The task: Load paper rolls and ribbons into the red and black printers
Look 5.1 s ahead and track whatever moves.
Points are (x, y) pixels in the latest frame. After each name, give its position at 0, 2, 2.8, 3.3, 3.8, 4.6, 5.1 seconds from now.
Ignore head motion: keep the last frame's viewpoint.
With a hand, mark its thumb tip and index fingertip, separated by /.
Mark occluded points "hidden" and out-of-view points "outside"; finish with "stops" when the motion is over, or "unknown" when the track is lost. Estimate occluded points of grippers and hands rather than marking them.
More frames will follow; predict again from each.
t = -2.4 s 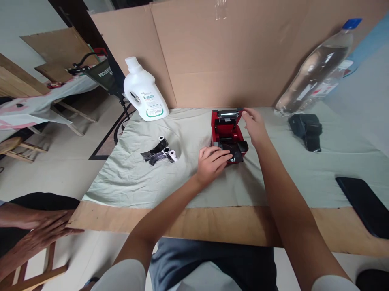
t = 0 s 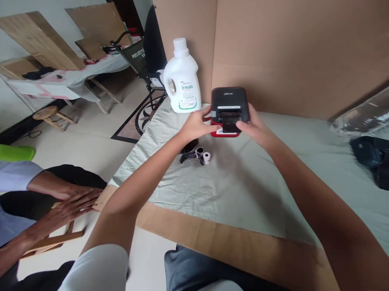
red printer with black lid: (229, 112) (191, 117) stops
small black printer: (371, 155) (377, 156) (291, 155) (268, 158) (269, 164) stops
black ribbon roll with white core: (191, 145) (181, 142) stops
left hand: (222, 129)/(221, 109) (189, 143)/(183, 141) (267, 220)/(272, 200) (267, 223)/(274, 205) (249, 160)/(249, 156) (263, 157)/(260, 152) (260, 158)/(255, 153)

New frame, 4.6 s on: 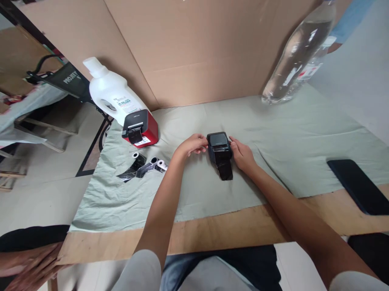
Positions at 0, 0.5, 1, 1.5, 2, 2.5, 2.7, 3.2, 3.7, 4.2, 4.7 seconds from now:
white roll with black strip: hidden hidden hidden hidden hidden hidden (217, 142) (219, 141) (218, 140) (164, 145) (83, 221)
left hand: (210, 145)/(206, 142) (210, 147)/(206, 143) (208, 148)/(206, 149) (209, 147)/(207, 150) (209, 148)/(208, 151) (213, 143)/(215, 132) (207, 124)/(211, 130) (216, 136)/(216, 134) (218, 142)/(217, 138) (164, 147)/(166, 142) (86, 216)/(90, 224)

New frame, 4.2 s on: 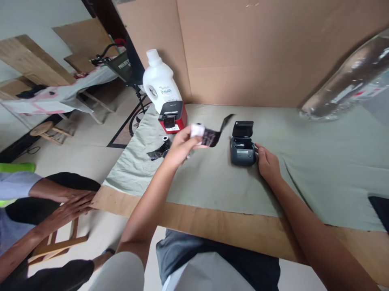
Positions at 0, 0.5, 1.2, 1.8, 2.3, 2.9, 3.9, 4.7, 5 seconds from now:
white roll with black strip: (199, 133) (118, 179) (132, 168) (139, 168) (141, 167) stops
black ribbon roll with white core: (166, 143) (166, 143) (166, 143) (166, 143) (164, 143) (219, 164) (241, 142) (242, 145) hidden
left hand: (201, 134)/(201, 131) (122, 176)/(121, 183) (139, 167)/(135, 162) (145, 169)/(138, 165) (159, 141)/(154, 137) (212, 175)/(212, 160) (253, 171)/(252, 160) stops
right hand: (260, 148)/(254, 144) (261, 149)/(254, 145) (260, 149)/(254, 146) (259, 150)/(254, 146) (259, 150)/(252, 146) (245, 163)/(237, 157) (244, 141)/(240, 136) (247, 137)/(243, 133) (245, 145)/(240, 144)

